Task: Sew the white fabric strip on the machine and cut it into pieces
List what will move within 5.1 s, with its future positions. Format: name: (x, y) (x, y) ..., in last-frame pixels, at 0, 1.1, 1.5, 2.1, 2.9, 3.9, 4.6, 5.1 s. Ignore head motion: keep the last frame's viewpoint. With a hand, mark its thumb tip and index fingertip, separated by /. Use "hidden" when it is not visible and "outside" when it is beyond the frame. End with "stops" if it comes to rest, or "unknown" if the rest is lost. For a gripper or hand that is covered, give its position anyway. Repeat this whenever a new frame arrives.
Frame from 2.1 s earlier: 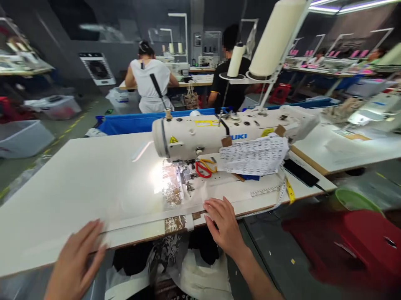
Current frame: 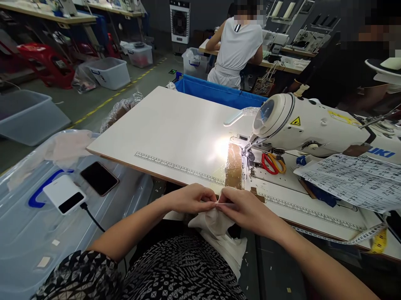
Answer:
white fabric strip: (214, 217) (225, 220) (232, 210) (233, 201) (224, 228) (217, 229) (213, 230) (208, 230)
left hand: (219, 208)/(214, 211) (224, 211)/(214, 211) (222, 202)/(210, 199) (222, 194)/(212, 193) (232, 219)/(221, 219) (189, 213)/(185, 217) (183, 201)/(181, 206) (187, 188)/(185, 197)
right hand: (221, 203)/(224, 209) (238, 208)/(245, 213) (259, 204)/(263, 207) (258, 199)/(257, 193) (225, 213)/(234, 220) (239, 223)/(248, 237) unknown

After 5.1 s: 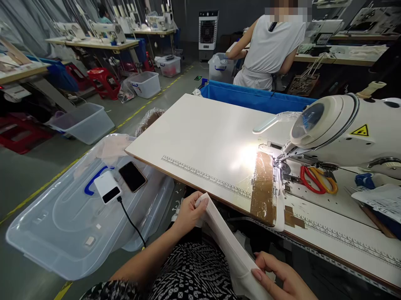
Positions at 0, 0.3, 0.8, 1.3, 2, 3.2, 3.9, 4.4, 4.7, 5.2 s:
white fabric strip: (231, 248) (222, 243) (227, 230) (227, 232) (219, 228) (222, 224) (223, 229) (221, 230) (210, 238) (205, 223)
red and yellow scissors: (316, 178) (316, 178) (316, 178) (316, 178) (314, 183) (268, 247) (268, 249) (328, 194) (335, 194) (335, 194)
left hand: (209, 198)/(206, 206) (215, 196)/(211, 203) (238, 224)/(227, 230) (240, 225)/(231, 226) (233, 220)/(225, 220) (233, 224)/(227, 226) (234, 229)/(227, 230) (229, 227)/(223, 228) (210, 243)/(207, 242) (198, 220)/(207, 209)
right hand: (250, 263)/(256, 280) (240, 260)/(242, 275) (243, 221)/(240, 227) (241, 223)/(241, 232) (308, 188)/(323, 193) (260, 241)/(284, 258) (260, 242)/(278, 257) (324, 204)/(331, 212) (227, 239)/(225, 228) (215, 220)/(210, 214)

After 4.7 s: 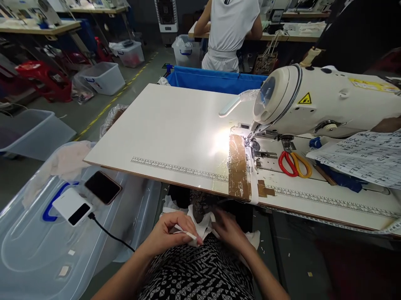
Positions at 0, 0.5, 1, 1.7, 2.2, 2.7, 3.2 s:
white fabric strip: (195, 229) (189, 216) (172, 206) (177, 206) stops
white fabric strip: hidden hidden hidden (224, 228) (228, 229) (238, 248) (241, 161)
left hand: (189, 237)/(187, 237) (181, 216)/(189, 202) (153, 214)/(157, 200) (224, 236)/(222, 247) (231, 228)/(227, 239) (231, 246)/(222, 244) (142, 149)/(149, 147)
right hand: (214, 223)/(211, 214) (198, 211)/(193, 206) (233, 228)/(230, 230) (231, 226)/(232, 232) (235, 220)/(233, 225) (252, 242)/(254, 249) (338, 194)/(323, 182)

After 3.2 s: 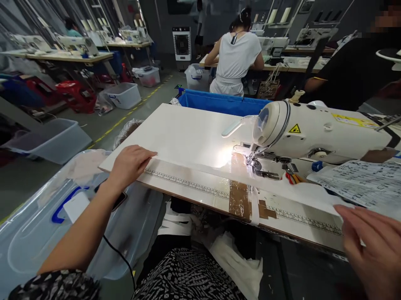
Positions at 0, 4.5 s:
white fabric strip: (241, 178) (191, 226)
left hand: (152, 160)/(158, 159) (154, 218)/(155, 212)
right hand: (339, 221)/(325, 207) (231, 248)/(229, 254)

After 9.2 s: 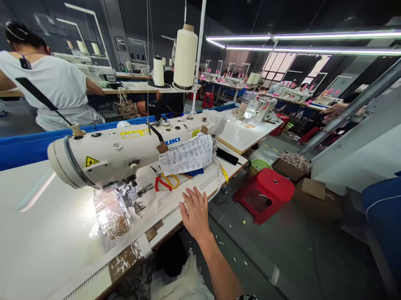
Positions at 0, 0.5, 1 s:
white fabric strip: (116, 248) (99, 272) outside
right hand: (181, 203)/(180, 195) (170, 233)/(167, 219) outside

